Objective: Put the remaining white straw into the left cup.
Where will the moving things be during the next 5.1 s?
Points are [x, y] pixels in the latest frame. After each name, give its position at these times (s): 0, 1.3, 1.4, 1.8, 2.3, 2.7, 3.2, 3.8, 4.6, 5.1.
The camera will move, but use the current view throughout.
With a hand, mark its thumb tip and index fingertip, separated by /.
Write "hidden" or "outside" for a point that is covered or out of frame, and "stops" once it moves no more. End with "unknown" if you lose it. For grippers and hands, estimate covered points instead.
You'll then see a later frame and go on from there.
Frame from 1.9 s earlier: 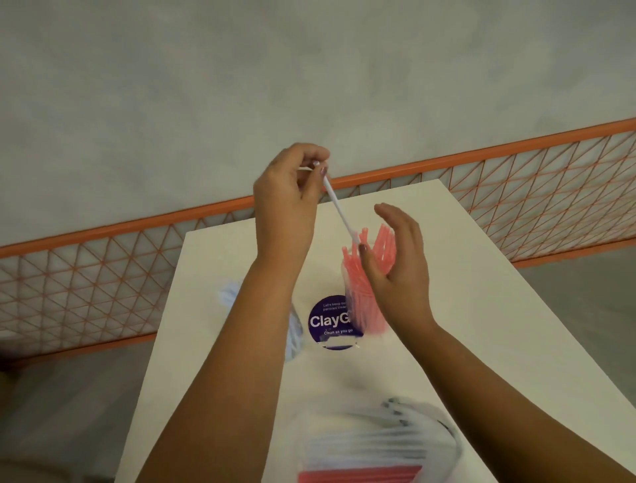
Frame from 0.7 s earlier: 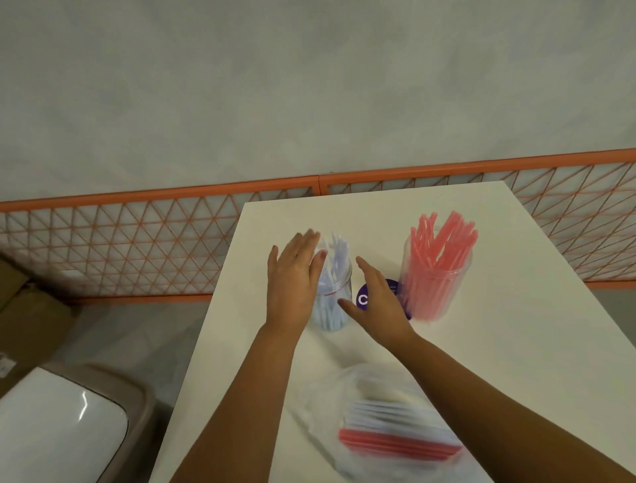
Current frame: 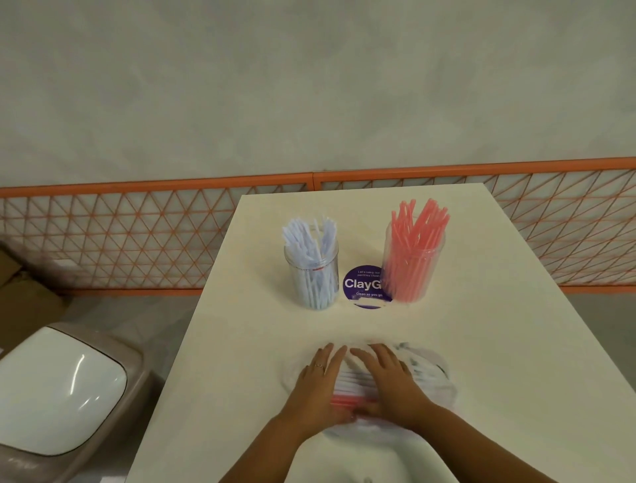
translucent plastic bag: [368, 392] [369, 401] [370, 400] [380, 404] [373, 392] stops
bunch of pink straws: [355, 403] [393, 350] [399, 342] [409, 323] [396, 310] [391, 312] [385, 302] [390, 299] [386, 295] [389, 293]
bunch of white straws: [356, 387] [380, 354] [386, 346] [391, 325] [373, 315] [366, 315] [361, 301] [286, 159] hidden hidden
small bunch of white straws: hidden hidden hidden hidden hidden [395, 309] [388, 300] [391, 295] [388, 289] [384, 279]
left hand: [364, 411]/[345, 343] [348, 395]/[319, 344] [347, 382]/[321, 345] [341, 343]/[323, 365] [385, 282]/[389, 285] [372, 275]/[380, 279] [368, 266]/[373, 267] [283, 146]/[290, 145] [307, 209]/[311, 198] [379, 233]/[376, 227]
right hand: [348, 407]/[351, 346] [375, 363]/[372, 360] [377, 351]/[373, 348] [382, 312]/[373, 303] [366, 296]/[355, 287] [367, 297]/[354, 289] [357, 298]/[347, 285] [368, 283]/[358, 277] [369, 278]/[356, 269] [371, 276]/[356, 273]

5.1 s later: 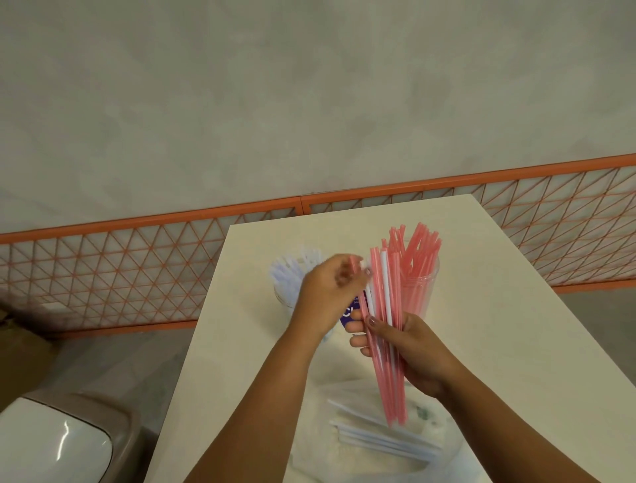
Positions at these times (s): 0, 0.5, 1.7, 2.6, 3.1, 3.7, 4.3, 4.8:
bunch of pink straws: [386, 335] [392, 354] [389, 345] [390, 345] [388, 330] [411, 301] [448, 242] [467, 148]
small bunch of white straws: [380, 319] [364, 316] [372, 305] [272, 218] [295, 268] hidden hidden hidden
left hand: [369, 270]/[367, 262] [348, 269]/[351, 269] [393, 289]/[382, 295] [256, 183]/[270, 183] [289, 238]/[292, 234] [302, 253]/[298, 246] [332, 234]/[325, 219] [407, 244]/[395, 218]
right hand: [365, 316]/[350, 314] [368, 339]/[350, 345] [368, 318]/[354, 298] [370, 326]/[367, 338] [370, 315]/[366, 318] [397, 296]/[387, 291] [447, 223]/[435, 226] [446, 152]/[438, 152]

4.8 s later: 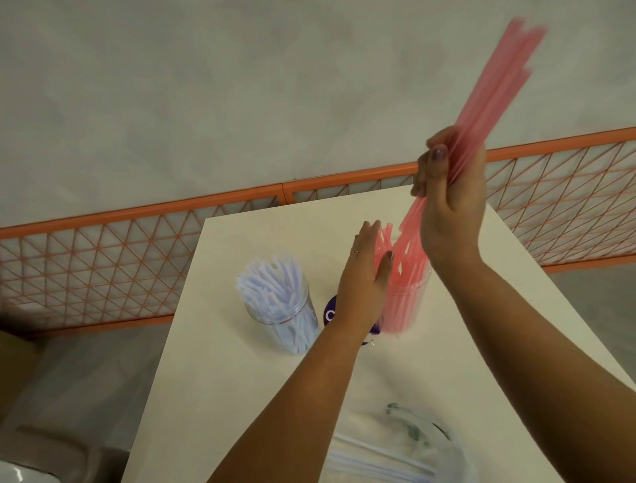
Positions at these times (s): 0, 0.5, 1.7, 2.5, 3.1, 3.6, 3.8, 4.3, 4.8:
translucent plastic bag: [397, 448] [397, 448] [397, 448] [397, 448] [371, 462] [373, 453] [378, 451] [370, 441] [370, 441]
bunch of pink straws: [467, 137] [409, 217] hidden hidden hidden hidden hidden hidden hidden
bunch of white straws: [380, 462] [380, 462] [380, 462] [380, 462] [372, 467] [391, 424] [398, 407] [376, 407] [361, 402]
left hand: [394, 249]/[379, 217] [387, 249]/[381, 223] [365, 324]/[363, 294] outside/[335, 415] outside/[326, 405] outside/[331, 419] [345, 482]/[327, 406] [380, 370]/[378, 362] [351, 341]/[358, 345]
right hand: [439, 142]/[429, 144] [397, 212]/[386, 205] [373, 321]/[369, 297] outside/[350, 438] [377, 449]/[368, 428] [381, 427]/[371, 435] [378, 396]/[365, 392] [346, 393]/[335, 376] [332, 396]/[323, 394]

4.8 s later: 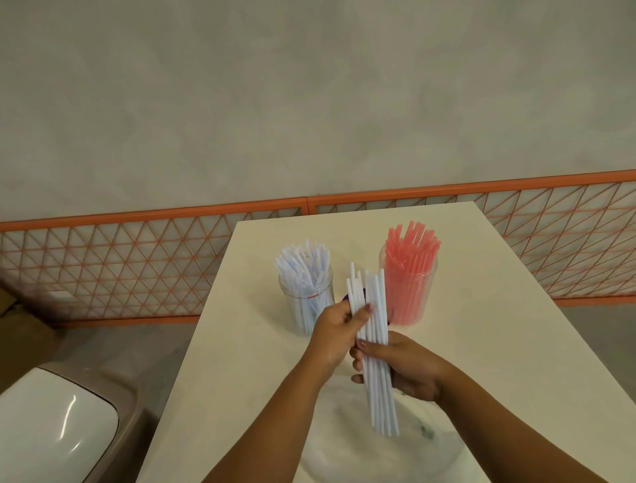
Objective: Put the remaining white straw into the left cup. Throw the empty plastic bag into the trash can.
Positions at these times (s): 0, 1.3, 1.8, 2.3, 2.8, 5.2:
translucent plastic bag: [383, 438] [383, 438] [383, 438] [383, 438] [383, 438] [145, 406]
bunch of white straws: [375, 349] [316, 236] hidden hidden hidden hidden
white trash can swing lid: [51, 429] [51, 429] [51, 429] [51, 429] [51, 429] [25, 408]
left hand: [369, 303]/[374, 311] [298, 254]/[298, 240] [295, 251]/[291, 238] [300, 268]/[295, 256] [341, 417]/[331, 358] [97, 442]/[79, 409]
right hand: [352, 341]/[344, 343] [306, 225]/[307, 224] [300, 246]/[295, 241] [324, 304]/[326, 274] [372, 424]/[344, 365] [64, 422]/[69, 419]

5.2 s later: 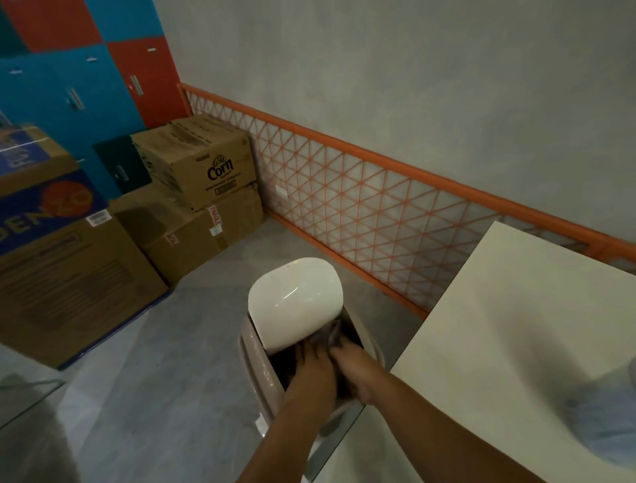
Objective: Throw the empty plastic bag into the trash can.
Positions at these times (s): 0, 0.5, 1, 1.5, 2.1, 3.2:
clear cup of white straws: [608, 416] [608, 416] [608, 416] [608, 416] [617, 411] outside
white trash can swing lid: [295, 301] [290, 305] [311, 335] [311, 335] hidden hidden
left hand: [328, 370]/[325, 329] [339, 363]/[334, 334] [479, 374]/[483, 345] outside outside outside
right hand: [320, 338]/[316, 333] [338, 335]/[325, 324] [493, 376]/[485, 341] outside outside outside

